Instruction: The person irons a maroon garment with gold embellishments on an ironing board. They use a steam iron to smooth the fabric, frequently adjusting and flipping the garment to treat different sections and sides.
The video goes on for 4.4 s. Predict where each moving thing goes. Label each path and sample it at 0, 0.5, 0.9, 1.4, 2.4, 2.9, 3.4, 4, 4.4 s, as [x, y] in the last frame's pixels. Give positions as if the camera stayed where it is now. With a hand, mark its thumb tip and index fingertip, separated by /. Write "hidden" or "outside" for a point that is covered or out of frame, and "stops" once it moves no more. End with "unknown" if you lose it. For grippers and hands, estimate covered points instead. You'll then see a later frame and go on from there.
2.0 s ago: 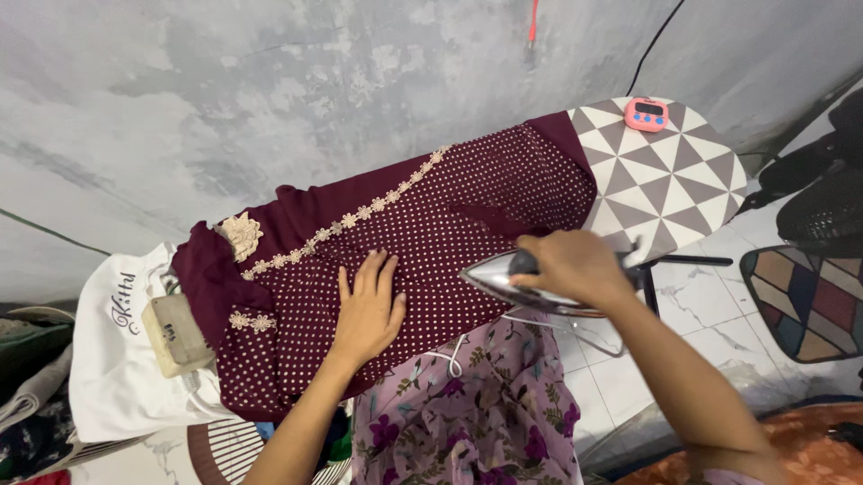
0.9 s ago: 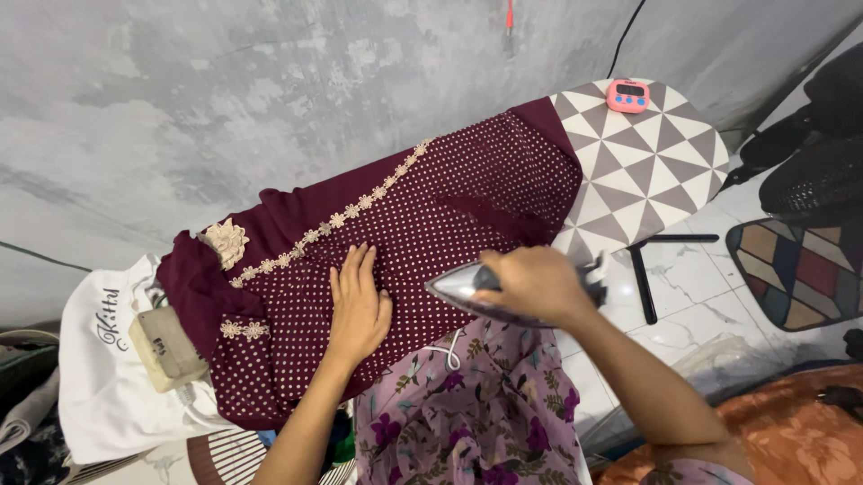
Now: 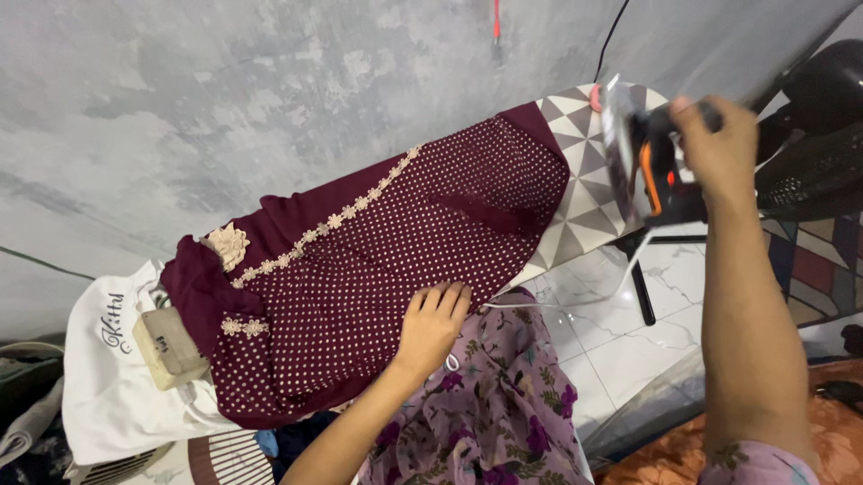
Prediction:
steam iron: [654, 162] [651, 148] [648, 151] [648, 151] [648, 151] [648, 151] [656, 156] [508, 235] [462, 247]
maroon garment with gold embellishments: [378, 253] [378, 253] [378, 253] [353, 246] [358, 227] [379, 237] [353, 237] stops
left hand: [453, 320]/[464, 286] [449, 324]/[457, 299] [447, 331]/[457, 301] [305, 361]/[308, 319] [249, 403]/[252, 351] [293, 309]/[249, 287] [288, 311]/[250, 294] [278, 314]/[231, 304] [242, 339]/[223, 312]
right hand: [678, 104]/[679, 131] [715, 136]/[697, 145] [554, 235]/[543, 218] [529, 187]/[519, 174] [561, 180]/[546, 168] [570, 244]/[567, 230] [691, 171]/[714, 160] [488, 239]/[511, 214] [441, 261]/[454, 234]

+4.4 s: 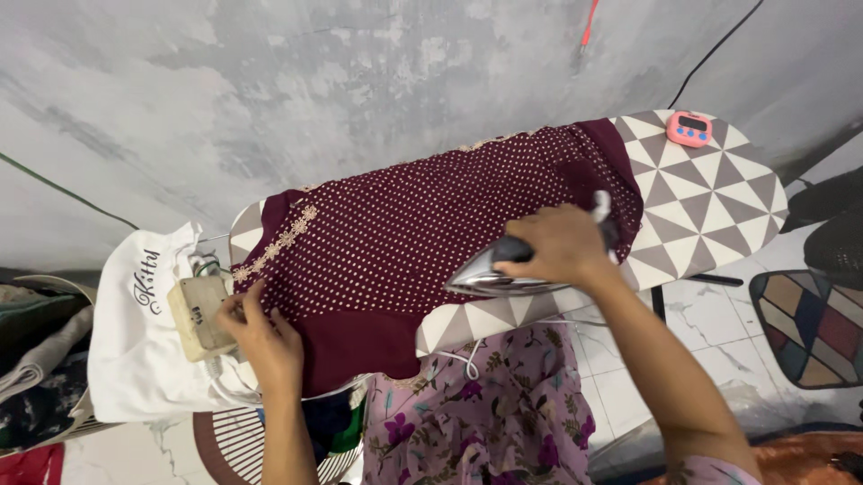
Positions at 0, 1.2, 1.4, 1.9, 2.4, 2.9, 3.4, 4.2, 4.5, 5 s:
steam iron: [529, 263] [509, 254] [454, 279] [478, 217] [498, 250] [541, 206] [549, 185] [440, 176] [531, 153] [432, 174]
left hand: [275, 312]/[260, 281] [330, 298]/[305, 277] [321, 301]/[304, 280] [318, 305]/[302, 282] [317, 305]/[301, 283] [293, 230]/[258, 225] [274, 199]/[259, 200] [225, 213]/[216, 219] [219, 215]/[211, 221] [214, 216]/[206, 222]
right hand: [499, 270]/[515, 244] [484, 280]/[499, 252] [428, 305]/[441, 267] [435, 206]/[463, 185] [466, 260]/[496, 242] [501, 188]/[536, 179] [509, 156]/[541, 148] [400, 176]/[414, 149] [493, 134]/[522, 123] [394, 167]/[417, 148]

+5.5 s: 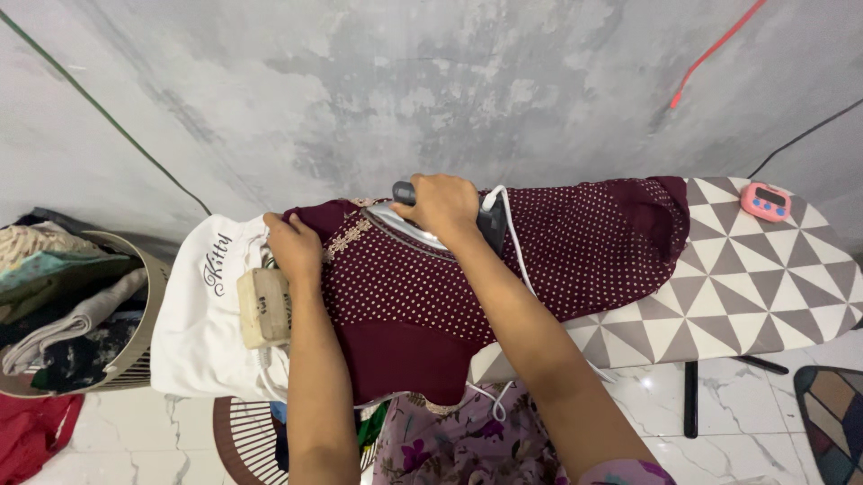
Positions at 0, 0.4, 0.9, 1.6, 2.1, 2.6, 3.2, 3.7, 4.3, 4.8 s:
steam iron: [434, 225] [433, 225] [438, 242] [420, 273] [393, 287] [374, 299] [364, 298] [371, 302] [365, 302] [363, 295]
left hand: [294, 214]/[284, 218] [322, 257]/[295, 237] [290, 296]/[276, 274] [342, 338]/[294, 318] [330, 353]/[295, 347] [330, 356]/[298, 353] [329, 356]/[300, 354] [326, 363]/[298, 358] stops
right hand: [391, 211]/[418, 198] [388, 211]/[419, 198] [397, 240]/[418, 222] [376, 277]/[399, 252] [348, 301]/[367, 271] [334, 319]/[346, 285] [323, 317]/[336, 285] [336, 332]/[351, 296] [328, 326]/[341, 295] [312, 311]/[332, 276]

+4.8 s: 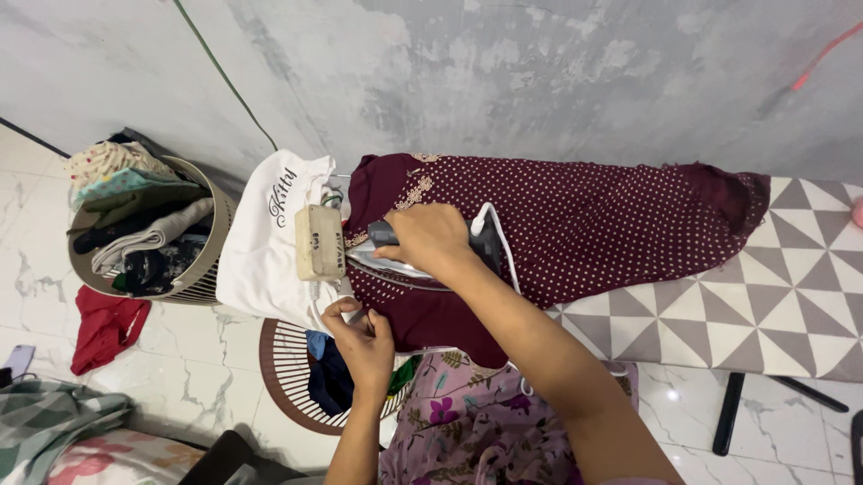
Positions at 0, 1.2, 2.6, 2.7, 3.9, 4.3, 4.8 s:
steam iron: [425, 253] [532, 235] [598, 268] [636, 269] [609, 306] [617, 283] [746, 311]
left hand: [375, 313]/[353, 305] [378, 321]/[380, 291] [380, 325]/[387, 293] [379, 325]/[387, 293] [379, 325]/[385, 292] stops
right hand: [375, 260]/[397, 230] [487, 214]/[516, 200] [554, 261]/[584, 243] [583, 253]/[617, 239] [557, 295]/[577, 273] [562, 259]/[581, 253] [731, 258]/[745, 260]

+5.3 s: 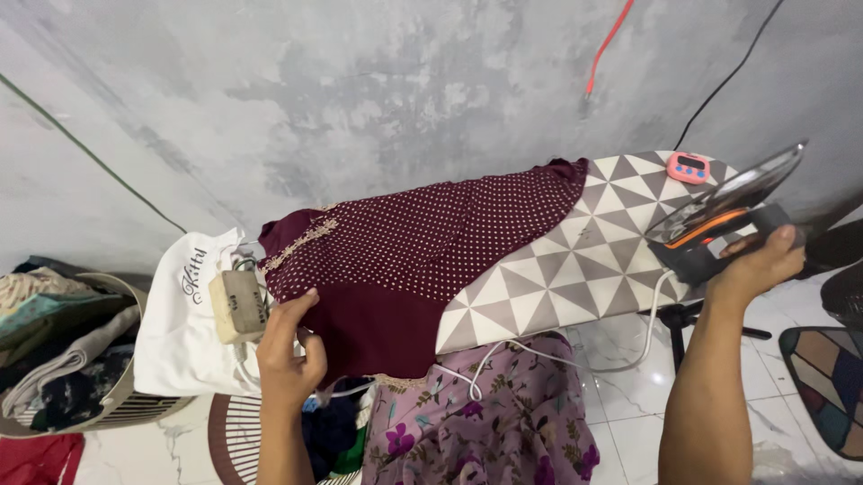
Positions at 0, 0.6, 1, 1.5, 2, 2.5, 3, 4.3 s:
steam iron: [721, 222] [753, 222] stops
maroon garment with gold embellishments: [405, 263] [383, 258] [336, 267] [350, 167] [474, 204] [420, 225] [372, 293] [406, 262]
left hand: [304, 331]/[311, 293] [342, 304]/[351, 289] [272, 284]/[262, 276] [113, 168]/[121, 170] [436, 240]/[441, 189] [346, 249]/[302, 237] [319, 116]/[259, 87] [402, 326]/[389, 259]
right hand: [789, 228]/[767, 225] [630, 222]/[638, 212] [472, 189]/[464, 180] [579, 84]/[583, 56] [486, 270]/[501, 243] [493, 237]/[502, 189] [491, 290]/[497, 277] [554, 294]/[567, 237]

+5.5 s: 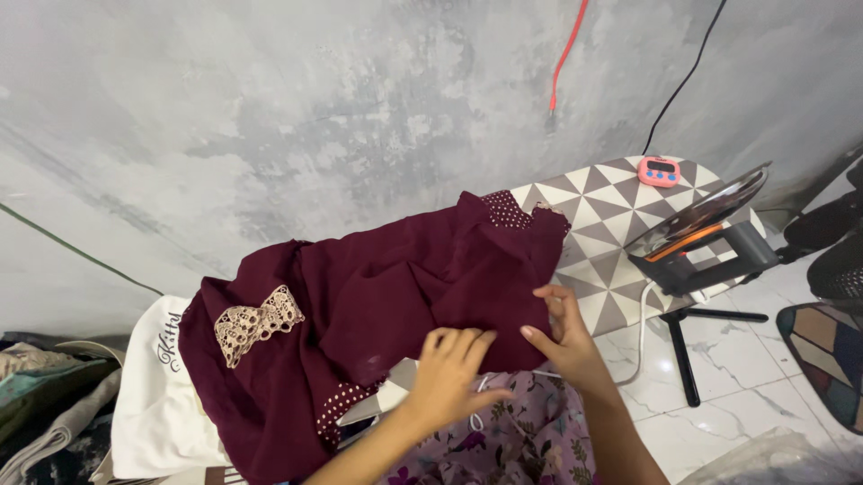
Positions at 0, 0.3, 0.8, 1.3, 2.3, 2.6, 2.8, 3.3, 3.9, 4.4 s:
maroon garment with gold embellishments: [384, 299] [383, 293] [371, 298] [386, 298] [396, 298] [411, 294] [395, 291] [358, 275] [385, 249] [417, 289]
left hand: [503, 391]/[487, 334] [489, 323]/[486, 306] [476, 258]/[472, 252] [490, 332]/[481, 299] [472, 324]/[470, 288] [313, 342]/[295, 296] [246, 344]/[221, 310] [253, 347]/[228, 310] [222, 336]/[219, 315] [225, 369]/[226, 344]
right hand: [522, 331]/[533, 291] [524, 296]/[536, 283] [490, 303]/[505, 270] [596, 237]/[629, 214] [676, 306]/[699, 297] [687, 293]/[695, 293] [570, 309]/[566, 270] [489, 220]/[482, 210] [632, 136]/[643, 120] [620, 317]/[629, 297]

